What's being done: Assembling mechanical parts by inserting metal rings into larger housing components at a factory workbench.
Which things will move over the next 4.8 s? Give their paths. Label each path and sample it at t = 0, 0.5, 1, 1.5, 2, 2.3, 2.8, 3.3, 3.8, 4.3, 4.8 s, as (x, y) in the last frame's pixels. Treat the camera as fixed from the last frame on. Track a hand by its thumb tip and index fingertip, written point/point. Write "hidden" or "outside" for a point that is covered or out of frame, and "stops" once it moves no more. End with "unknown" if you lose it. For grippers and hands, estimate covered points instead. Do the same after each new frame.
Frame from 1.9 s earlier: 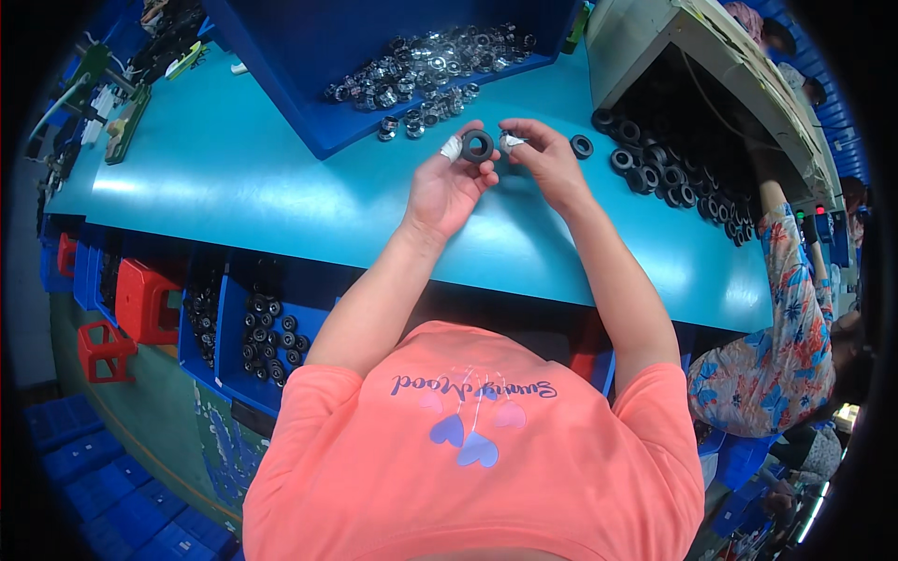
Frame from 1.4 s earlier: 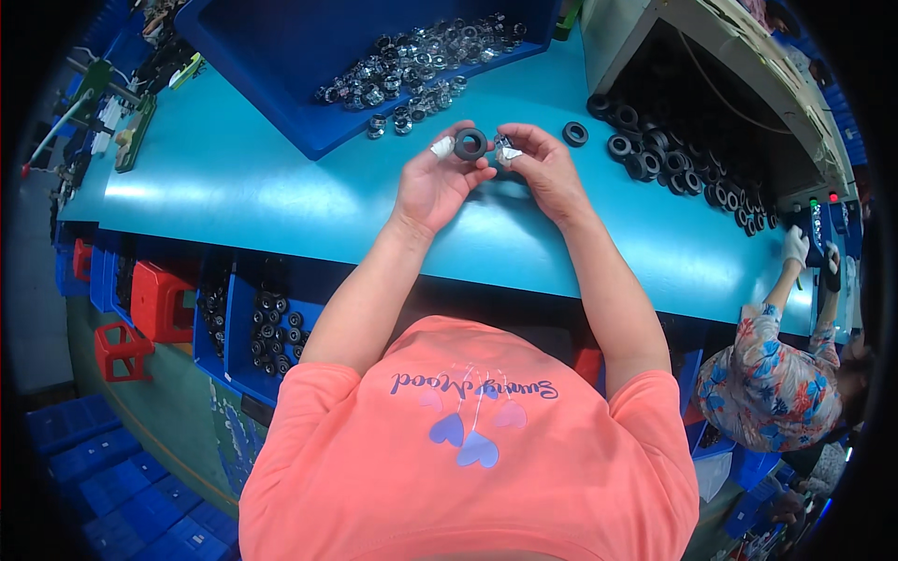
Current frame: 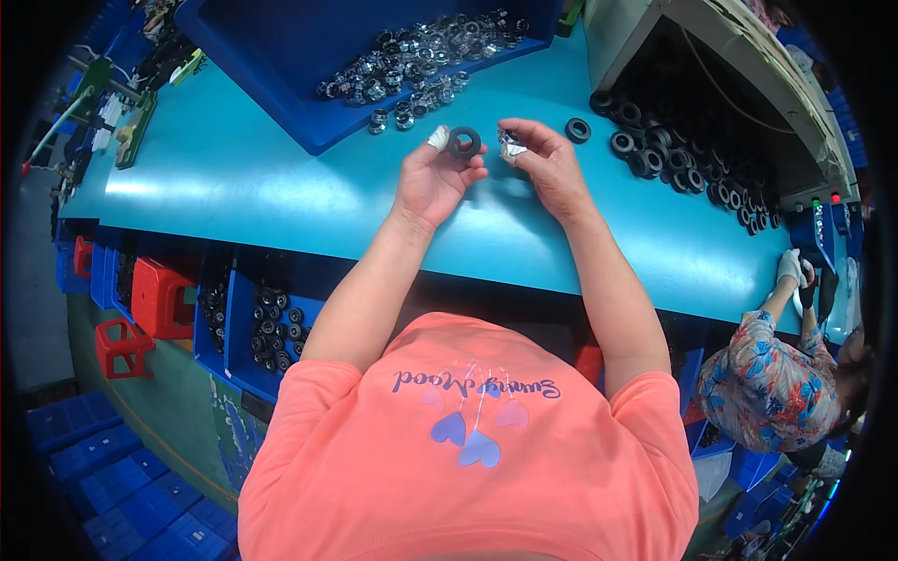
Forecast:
black rubber ring: (463, 142) (466, 142) (469, 141) (469, 143) (478, 140) (481, 141) (473, 144) (472, 145) (481, 143) (336, 223) hidden
chrome metal hub: (507, 139) (505, 139) (498, 144) (496, 144) (489, 146) (490, 149) (477, 151) (476, 151) (482, 143) (337, 223) hidden
black rubber ring: (577, 130) (577, 130) (577, 130) (577, 130) (577, 130) (577, 130) (577, 130) (577, 130) (577, 130) (577, 130) (531, 122)
left hand: (436, 131)/(462, 134) (438, 134)/(465, 133) (441, 132)/(466, 134) (448, 136)/(466, 134) (467, 142)/(477, 127) (477, 142)/(487, 130) (478, 148)/(478, 133) (472, 145)/(478, 129) (496, 162)/(480, 123) (356, 238)/(335, 205) (373, 237)/(376, 211)
right hand: (508, 156)/(500, 126) (506, 157)/(500, 126) (502, 162)/(494, 130) (502, 160)/(498, 133) (489, 163)/(494, 138) (498, 161)/(498, 140) (495, 157)/(493, 136) (491, 160)/(485, 144) (503, 149)/(493, 136) (595, 133)/(604, 114) (526, 143)/(539, 98)

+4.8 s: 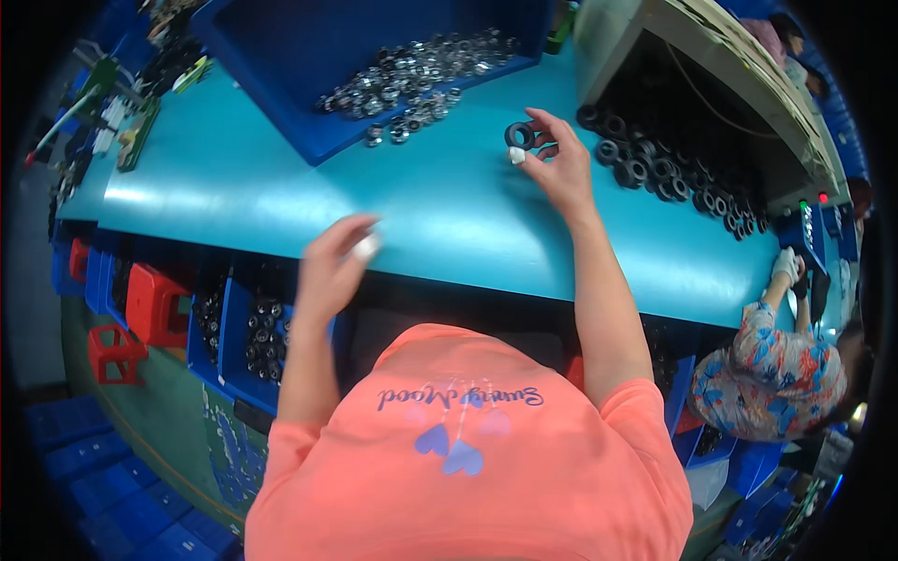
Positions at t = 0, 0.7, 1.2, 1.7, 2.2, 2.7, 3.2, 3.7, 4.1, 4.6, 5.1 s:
black rubber ring: (519, 136) (436, 164) (439, 166) (450, 173) (448, 172) (453, 172) (452, 178) (440, 169) (436, 172) (441, 169) (426, 171)
chrome metal hub: hidden hidden (444, 121) (492, 176) hidden hidden hidden (490, 175) (485, 175) (487, 173) (493, 167)
left hand: (368, 243)/(371, 218) (416, 161)/(440, 143) (430, 171)/(442, 149) (462, 193)/(437, 163) (458, 191)/(424, 157) (462, 193)/(450, 178) (455, 195)/(455, 190) (424, 174)/(438, 168) (415, 173)/(440, 165) (423, 176)/(440, 165) (406, 165)/(434, 153)
right hand: (514, 156)/(528, 114) (454, 129)/(450, 103) (451, 132)/(453, 112) (479, 164)/(465, 162) (469, 178)/(452, 174) (471, 173)/(457, 171) (460, 178)/(462, 186) (455, 179)/(454, 172) (454, 190)/(448, 160) (457, 185)/(451, 155) (465, 170)/(459, 150)

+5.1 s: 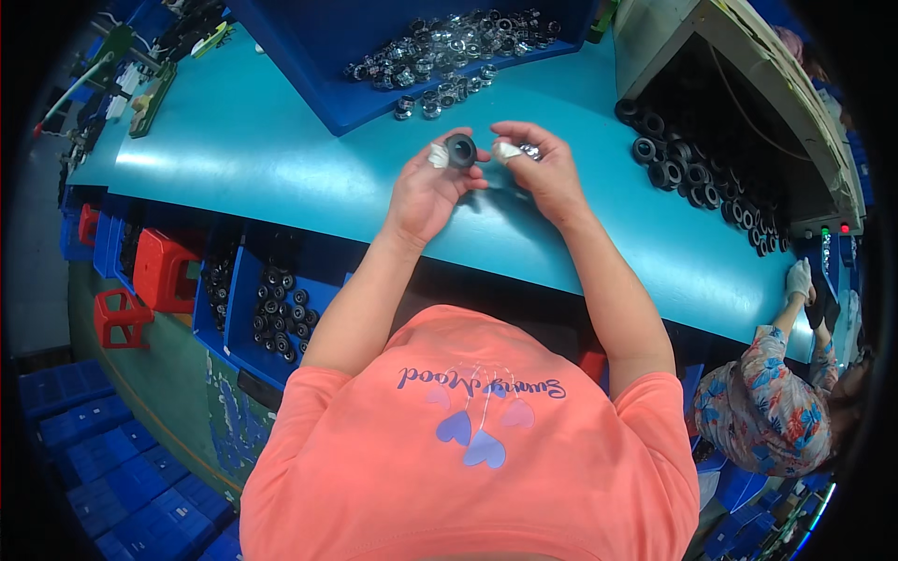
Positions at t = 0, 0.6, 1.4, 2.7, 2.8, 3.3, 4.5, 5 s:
chrome metal hub: (529, 151) hidden hidden (516, 135) (514, 136) (501, 144) (485, 159) (483, 164)
left hand: (436, 142)/(467, 132) (430, 144)/(471, 138) (459, 157)/(477, 145) (449, 159)/(461, 146) (450, 159)/(462, 145) (450, 156)/(461, 144) (462, 159)/(478, 144) (462, 156)/(481, 146)
right hand: (499, 152)/(493, 130) (505, 150)/(492, 134) (480, 182)/(476, 171) (508, 153)/(499, 120) (506, 155)/(498, 122) (496, 159)/(499, 131) (488, 169)/(493, 149) (484, 172)/(488, 151)

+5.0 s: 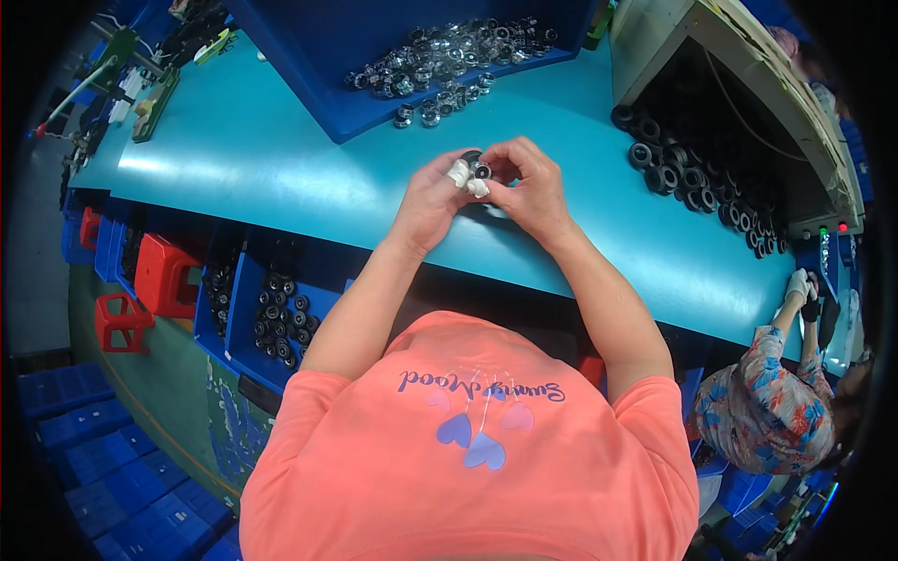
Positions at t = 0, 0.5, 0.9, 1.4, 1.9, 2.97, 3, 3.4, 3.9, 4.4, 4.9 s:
chrome metal hub: (481, 171) (502, 142) (481, 167) (466, 167) (465, 171) (466, 165) (466, 163) (467, 162) (475, 161) (477, 168) (479, 172)
left hand: (461, 163)/(480, 153) (446, 157)/(468, 151) (463, 164)/(476, 149) (469, 167)/(473, 150) (466, 167)/(473, 156) (465, 159)/(474, 150) (466, 159)/(474, 148) (471, 157)/(475, 142) (478, 181)/(478, 141) (481, 186)/(484, 148) (485, 190)/(491, 153)
right hand: (483, 179)/(487, 158) (506, 155)/(502, 138) (489, 179)/(481, 158) (485, 176)/(485, 147) (480, 183)/(473, 166) (482, 177)/(476, 154) (481, 175)/(475, 153) (483, 178)/(475, 155) (487, 168)/(479, 155) (486, 169)/(476, 157) (486, 183)/(480, 163)

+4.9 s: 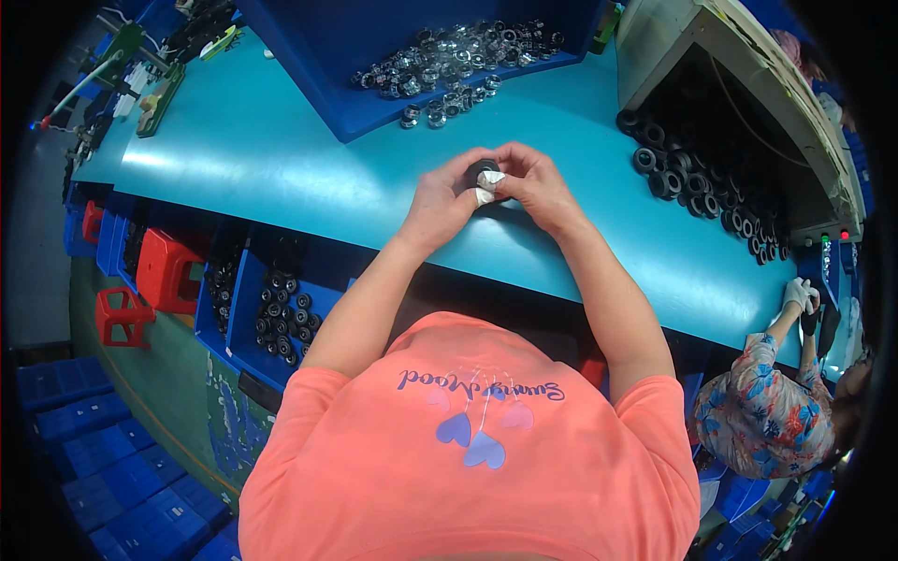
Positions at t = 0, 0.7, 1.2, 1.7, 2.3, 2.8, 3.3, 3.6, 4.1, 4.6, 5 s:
black rubber ring: (481, 174) (478, 171) (460, 174) (469, 172) (472, 175) (474, 173) (481, 176) (334, 233) hidden hidden hidden
chrome metal hub: (484, 174) (480, 171) (466, 173) (472, 171) (476, 173) (477, 172) (482, 175) (335, 232) hidden hidden hidden
black rubber ring: (629, 121) (629, 121) (629, 121) (629, 121) (629, 121) (629, 121) (629, 121) (629, 121) (607, 113) (438, 172) (443, 176)
left hand: (490, 192)/(496, 155) (491, 194)/(489, 152) (483, 188)/(469, 159) (474, 186)/(466, 160) (480, 188)/(470, 162) (489, 192)/(474, 164) (489, 194)/(481, 162) (350, 243)/(334, 210) (352, 241)/(348, 211) (412, 165)/(454, 156) (414, 165)/(457, 157)
right hand: (490, 185)/(485, 165) (497, 172)/(484, 165) (490, 172)/(480, 161) (481, 184)/(473, 171) (489, 182)/(476, 172) (492, 169)/(483, 176) (500, 167)/(494, 181) (552, 138)/(550, 136) (610, 133)/(609, 119) (497, 127)/(490, 107) (503, 97)/(498, 74)

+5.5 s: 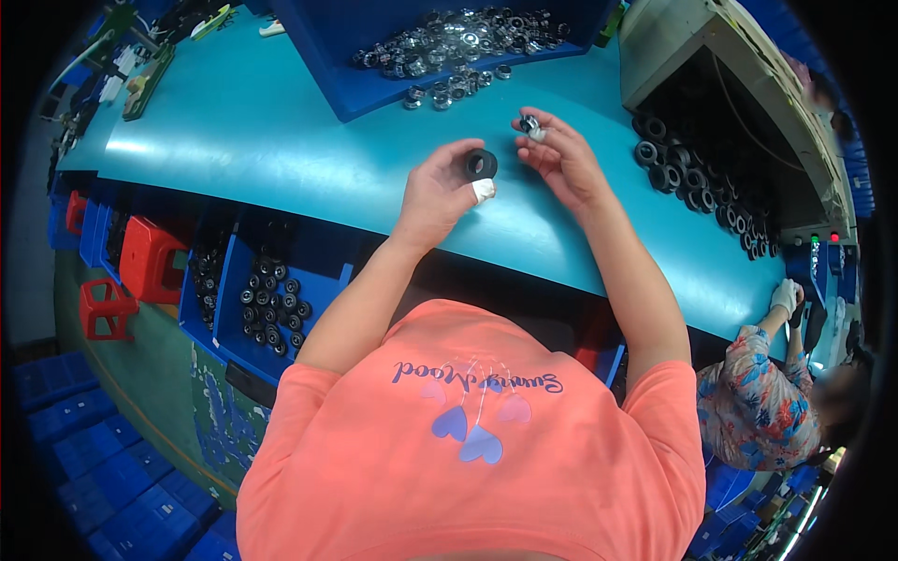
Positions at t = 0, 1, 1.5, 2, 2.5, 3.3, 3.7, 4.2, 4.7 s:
black rubber ring: (478, 164) (494, 154) (491, 153) (489, 151) (498, 155) (496, 152) (481, 146) (489, 151) (494, 155)
chrome metal hub: (529, 125) (540, 150) (534, 144) (522, 149) hidden hidden (509, 157) stops
left hand: (491, 185)/(482, 143) (507, 178)/(498, 134) (502, 178)/(493, 134) (500, 176)/(488, 130) (503, 182)/(494, 144) (491, 162)/(496, 159) (467, 148)/(479, 147) (477, 155)/(488, 153) (485, 158)/(494, 146)
right hand: (536, 129)/(524, 113) (537, 149)/(522, 131) (537, 151)/(524, 125) (528, 162)/(518, 136) (504, 176)/(504, 165) (502, 178)/(502, 163) (512, 180)/(503, 144) (506, 173)/(512, 146) (509, 173)/(512, 148)

